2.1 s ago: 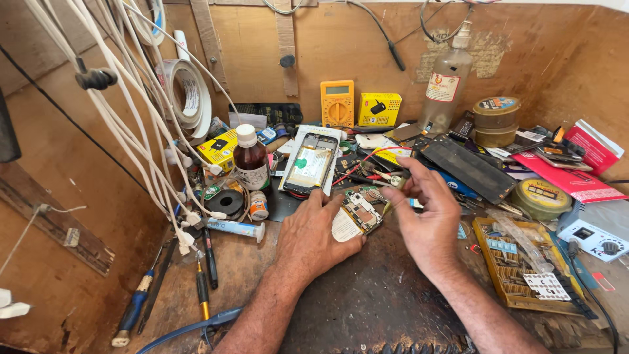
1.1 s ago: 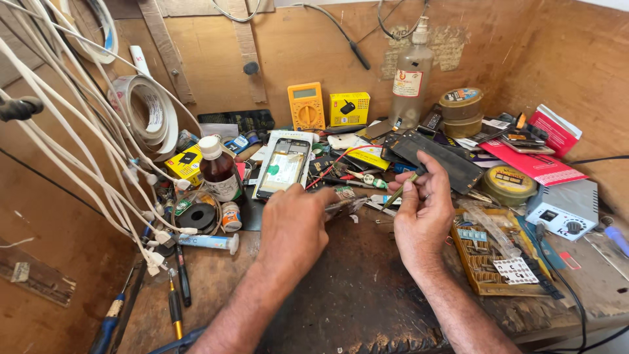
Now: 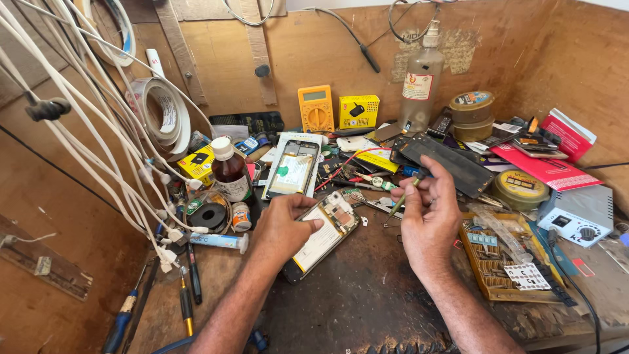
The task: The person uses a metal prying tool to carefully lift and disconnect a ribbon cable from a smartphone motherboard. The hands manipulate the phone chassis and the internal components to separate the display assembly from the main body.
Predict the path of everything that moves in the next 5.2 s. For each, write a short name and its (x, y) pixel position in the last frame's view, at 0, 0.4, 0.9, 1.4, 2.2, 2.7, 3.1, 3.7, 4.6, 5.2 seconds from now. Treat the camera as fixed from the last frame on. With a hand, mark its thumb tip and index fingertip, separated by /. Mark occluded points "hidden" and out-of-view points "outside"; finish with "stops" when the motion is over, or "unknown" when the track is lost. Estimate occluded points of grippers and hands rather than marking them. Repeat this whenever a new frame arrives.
slim gold screwdriver: (404, 198) (413, 196) (397, 217) (362, 224) (358, 224) (354, 222) (393, 218) (367, 185) (341, 175) (335, 175)
left hand: (321, 222)/(310, 204) (345, 251)/(311, 200) (342, 244)/(312, 203) (339, 245)/(310, 205) (340, 246)/(310, 205) stops
right hand: (411, 187)/(424, 159) (401, 195)/(422, 172) (404, 223)/(404, 211) (365, 230)/(362, 218) (364, 232)/(362, 219) (360, 232)/(358, 219) (385, 226)/(380, 213) (362, 191)/(360, 181) (339, 179)/(349, 147) (327, 185)/(337, 144)

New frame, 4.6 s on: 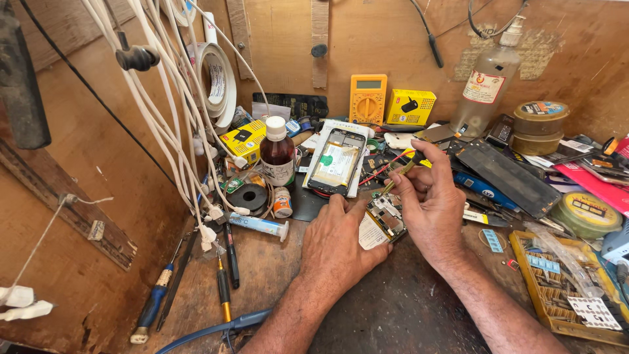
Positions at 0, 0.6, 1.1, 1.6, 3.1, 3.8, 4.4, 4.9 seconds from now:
slim gold screwdriver: (400, 174) (394, 172) (398, 168) (397, 169) (413, 168) (436, 200) (458, 205) (419, 207)
right hand: (397, 178)/(415, 144) (382, 182)/(401, 139) (395, 171)/(408, 131) (387, 166)/(402, 134) (416, 165)/(434, 126) (427, 214)/(440, 182) (453, 200)/(451, 200) (399, 217)/(407, 215)

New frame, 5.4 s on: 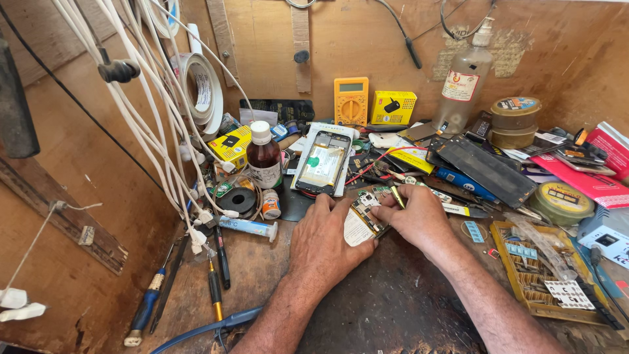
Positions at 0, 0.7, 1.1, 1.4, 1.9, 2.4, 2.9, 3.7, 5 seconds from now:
slim gold screwdriver: (398, 199) (443, 209) (436, 201) (440, 212) (445, 201) (459, 197) (420, 216) (380, 223) (376, 238)
phone motherboard: (369, 210) (374, 211) (377, 206) (375, 201) (372, 199) (356, 184) (359, 190) stops
small silver metal shield plate: (372, 202) (411, 212) (411, 217) stops
left hand: (373, 248)/(350, 196) (375, 248)/(351, 195) (377, 243)/(348, 193) (378, 239)/(342, 191) (375, 235)/(338, 196) (359, 219)/(352, 206) (358, 220)/(355, 204) (362, 218)/(359, 210) (356, 226)/(336, 180)
right hand: (376, 212)/(387, 209) (423, 218)/(432, 218) (422, 202)/(413, 209) (444, 187)/(419, 201) (465, 184)/(433, 199) (443, 199)/(444, 189) (395, 213)/(397, 201) (364, 221)/(361, 207) (371, 232)/(355, 212)

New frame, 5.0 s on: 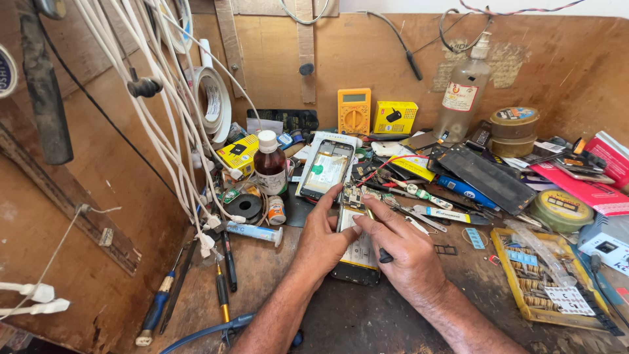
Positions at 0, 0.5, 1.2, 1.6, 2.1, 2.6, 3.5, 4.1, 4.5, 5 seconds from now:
phone chassis with white battery: (359, 241) (360, 237) (361, 237) (362, 235) (362, 234) (362, 233) (359, 232) (367, 240) (387, 194) (373, 193)
slim gold screwdriver: (378, 241) (402, 183) (399, 185) (423, 185) (433, 198) (435, 204) (434, 204) (427, 212) (442, 215) (432, 209)
phone motherboard: (360, 197) (363, 198) (364, 196) (386, 184) (401, 182) (405, 208) (398, 214) (395, 221) (393, 226) (393, 226)
left hand: (359, 229)/(340, 185) (362, 231)/(342, 186) (362, 231)/(342, 187) (364, 227)/(353, 201) (363, 225)/(355, 199) (361, 227)/(353, 200) (359, 225)/(355, 207) (368, 231)/(367, 203) (354, 181)/(353, 172) (357, 182)/(336, 169)
right hand: (374, 235)/(358, 215) (411, 181)/(405, 184) (374, 199)/(382, 195) (398, 191)/(400, 191) (416, 190)/(411, 190) (407, 202)/(411, 207) (409, 201)/(412, 206) (404, 204)/(395, 211) (428, 195)/(423, 198) (414, 199)/(410, 194)

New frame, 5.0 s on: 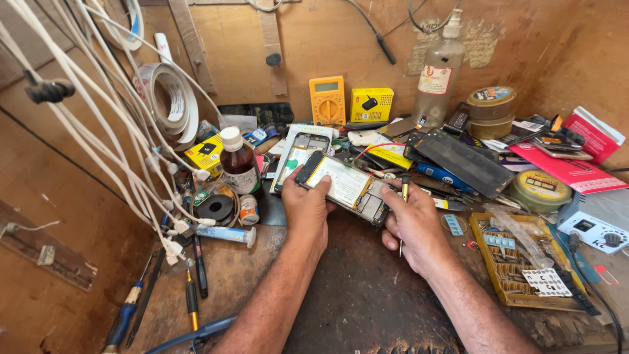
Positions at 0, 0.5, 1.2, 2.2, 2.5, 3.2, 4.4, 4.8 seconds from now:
phone chassis with white battery: (344, 187) (337, 184) (338, 184) (333, 180) (332, 181) (332, 186) (330, 191) (330, 192)
left hand: (327, 177)/(306, 165) (365, 184)/(283, 165) (364, 186)/(284, 169) (353, 189)/(286, 165) (353, 189)/(286, 166) (353, 188)/(289, 169) stops
right hand: (385, 191)/(382, 186) (378, 192)/(375, 186) (378, 191)/(373, 178) (371, 195)/(370, 177) (371, 195)/(370, 178) (372, 194)/(368, 178) (370, 196)/(364, 185) (371, 195)/(363, 184)

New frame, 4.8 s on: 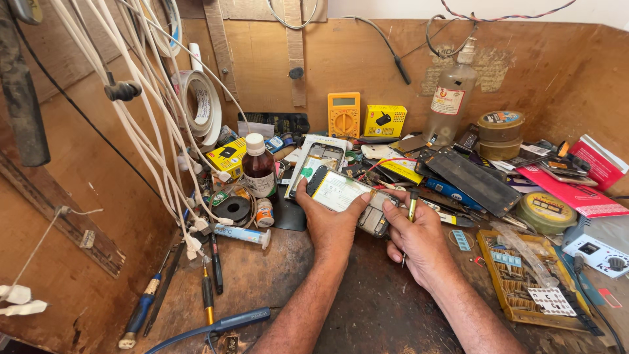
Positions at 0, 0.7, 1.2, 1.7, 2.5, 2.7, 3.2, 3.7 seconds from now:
phone chassis with white battery: (347, 199) (362, 198) (378, 193) (393, 198) (381, 207) (376, 211) (344, 239) (341, 232)
slim gold screwdriver: (412, 211) (429, 210) (437, 209) (446, 205) (430, 207) (428, 208) (420, 190) (397, 192)
left hand: (367, 196)/(307, 178) (334, 184)/(329, 180) (368, 200)/(351, 190) (392, 233)/(366, 181) (387, 244)/(351, 174) (382, 246)/(341, 175) (354, 269)/(306, 196) (352, 258)/(305, 200)
right hand: (387, 204)/(379, 193) (410, 193)/(403, 188) (423, 191)/(417, 193) (428, 191)/(427, 193) (410, 195)/(408, 196) (408, 195)/(405, 201) (428, 190)/(418, 194) (405, 211)/(402, 199)

